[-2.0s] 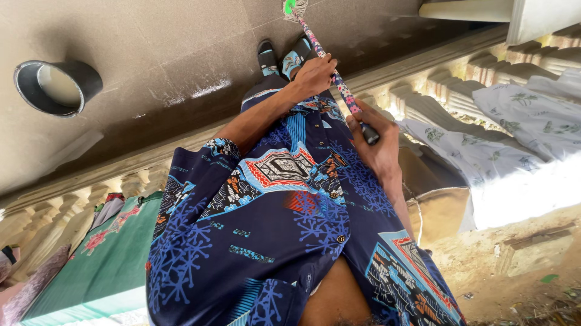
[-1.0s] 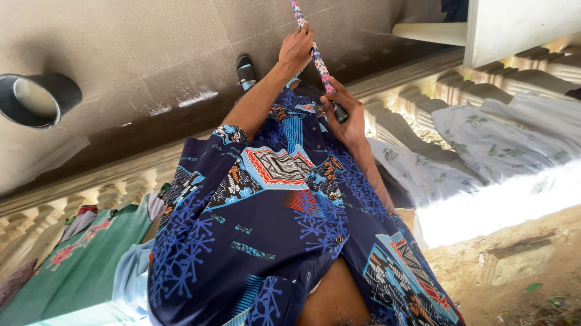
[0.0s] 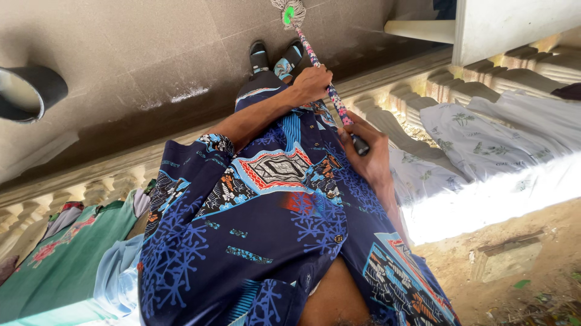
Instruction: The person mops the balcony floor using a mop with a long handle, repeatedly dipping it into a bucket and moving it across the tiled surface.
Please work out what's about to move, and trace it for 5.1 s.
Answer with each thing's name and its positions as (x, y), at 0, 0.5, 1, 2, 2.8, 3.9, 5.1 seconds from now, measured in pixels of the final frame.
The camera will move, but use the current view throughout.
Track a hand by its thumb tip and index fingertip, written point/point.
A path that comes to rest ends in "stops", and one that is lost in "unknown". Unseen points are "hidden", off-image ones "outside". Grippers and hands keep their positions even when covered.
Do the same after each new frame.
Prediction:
mop with floral-patterned handle: (315, 61) (317, 45) (321, 51) (311, 62) (293, 40) (300, 33) (305, 22)
left hand: (329, 88)/(325, 81) (325, 71)/(328, 61) (316, 41)/(317, 27) (335, 89)/(331, 84) (310, 63)/(308, 58) (328, 50)/(319, 43) (318, 49)/(320, 31)
right hand: (342, 133)/(343, 128) (338, 114)/(340, 111) (328, 94)/(329, 92) (354, 135)/(355, 134) (316, 117)/(317, 115) (329, 139)/(325, 128) (331, 96)/(335, 78)

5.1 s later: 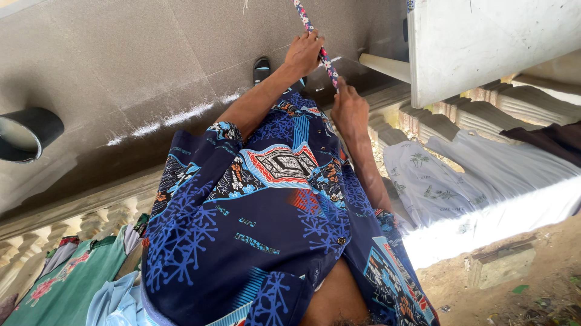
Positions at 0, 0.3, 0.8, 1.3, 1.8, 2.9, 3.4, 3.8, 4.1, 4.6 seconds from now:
mop with floral-patterned handle: (310, 29) (314, 25) (320, 39) (267, 30) (294, 37) (273, 29) (270, 21) (289, 36) (295, 47) (299, 37)
left hand: (320, 56)/(322, 39) (327, 53)/(325, 42) (318, 42)/(318, 31) (289, 60)/(283, 34) (319, 61)/(312, 51) (294, 55)/(293, 38) (290, 46)/(287, 28) (312, 59)/(308, 52) (332, 78)/(326, 75) (319, 61)/(318, 55)
right hand: (337, 95)/(340, 79) (347, 89)/(351, 74) (353, 77)/(349, 59) (309, 74)/(307, 63) (352, 80)/(343, 67) (316, 75)/(311, 59) (311, 67)/(307, 50) (338, 84)/(332, 68) (360, 102)/(354, 86) (342, 85)/(340, 74)

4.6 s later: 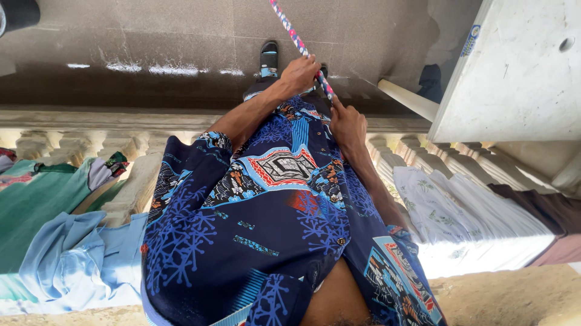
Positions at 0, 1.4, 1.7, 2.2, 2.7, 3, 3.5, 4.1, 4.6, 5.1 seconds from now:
mop with floral-patterned handle: (303, 50) (307, 61) (310, 37) (308, 28) (320, 65) (324, 71) (317, 64) (317, 60) (322, 73) (324, 69)
left hand: (315, 78)/(316, 71) (327, 90)/(325, 81) (320, 60)/(324, 45) (317, 56)/(323, 41) (335, 97)/(337, 85) (342, 106)/(346, 92) (325, 92)/(329, 81) (313, 67)/(318, 47) (336, 107)/(335, 100) (329, 97)/(335, 89)
right hand: (332, 109)/(332, 98) (351, 118)/(350, 108) (342, 94)/(343, 83) (335, 92)/(337, 80) (359, 131)/(360, 117) (369, 145)/(370, 132) (343, 126)/(345, 113) (328, 96)/(332, 83) (358, 142)/(359, 129) (351, 134)/(352, 123)

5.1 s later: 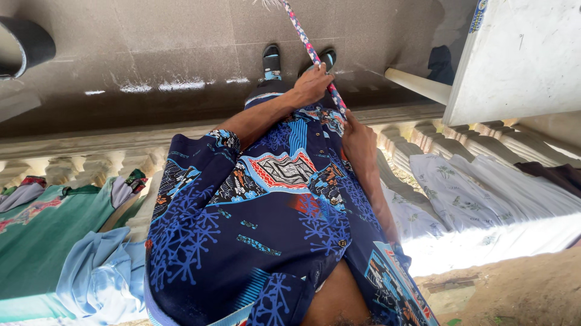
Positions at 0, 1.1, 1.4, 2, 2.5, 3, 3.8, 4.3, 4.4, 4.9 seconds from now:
mop with floral-patterned handle: (315, 58) (319, 67) (318, 66) (304, 35) (322, 63) (324, 63) (316, 39) (320, 52) (320, 49) (329, 33)
left hand: (324, 86)/(330, 78) (336, 105)/(338, 94) (325, 100)/(334, 87) (311, 64)/(316, 50) (334, 101)/(336, 87) (329, 100)/(337, 81) (325, 65)/(325, 48) (341, 95)/(340, 81) (340, 92)/(339, 83) (332, 60)/(337, 44)
right hand: (346, 122)/(346, 110) (358, 141)/(358, 127) (345, 139)/(348, 125) (325, 101)/(327, 86) (351, 138)/(353, 122) (348, 138)/(352, 126) (344, 105)/(345, 91) (364, 130)/(366, 117) (365, 129)/(365, 116) (350, 98)/(353, 86)

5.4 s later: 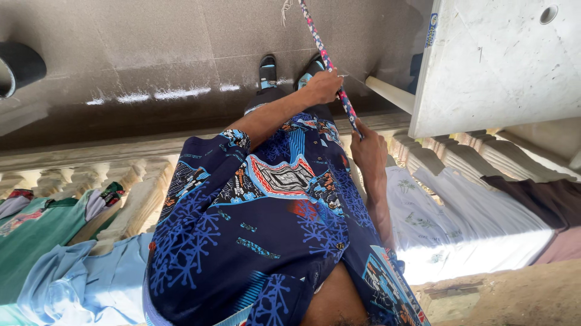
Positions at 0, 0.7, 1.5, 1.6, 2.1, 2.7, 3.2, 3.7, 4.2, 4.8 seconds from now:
mop with floral-patterned handle: (327, 62) (319, 48) (314, 37) (317, 44) (326, 84) (321, 94) (326, 60) (330, 70) (342, 88) (365, 102)
left hand: (334, 93)/(335, 85) (328, 80)/(325, 73) (317, 63)/(317, 54) (320, 69)/(319, 63) (337, 125)/(334, 119) (322, 132)/(321, 125) (324, 91)/(328, 65) (331, 101)/(334, 81) (344, 119)/(347, 106) (354, 101)/(360, 88)
right hand: (355, 131)/(358, 118) (349, 112)/(350, 101) (332, 104)/(336, 84) (336, 114)/(339, 93) (354, 169)/(360, 151) (340, 177)/(346, 164) (334, 117)/(342, 104) (344, 138)/(349, 122) (368, 149)/(374, 143) (378, 136)/(382, 132)

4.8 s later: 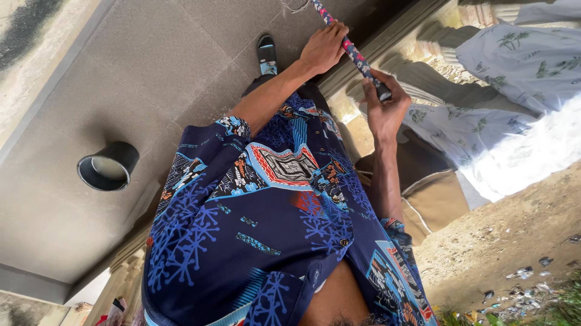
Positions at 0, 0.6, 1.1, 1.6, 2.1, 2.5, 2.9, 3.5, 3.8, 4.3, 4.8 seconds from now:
mop with floral-patterned handle: (348, 45) (335, 25) (346, 37) (318, 55) (286, 55) (309, 37) (335, 41) (297, 61) (269, 59) (294, 56) (336, 47)
left hand: (344, 46)/(344, 29) (352, 52)/(352, 36) (345, 43)/(344, 31) (320, 62)/(317, 47) (306, 74)/(307, 60) (327, 56)/(329, 42) (335, 33)/(334, 23) (302, 68)/(299, 55) (295, 80)/(292, 68) (318, 77)/(321, 64) (335, 48)/(339, 38)
right hand: (366, 83)/(371, 75) (372, 69)/(372, 71) (370, 60)/(372, 61) (338, 82)/(341, 79) (327, 100)/(330, 95) (342, 86)/(347, 81) (332, 75)/(339, 72) (312, 110)/(313, 104) (309, 117)/(312, 112) (335, 113)/(336, 106) (339, 89)/(342, 85)

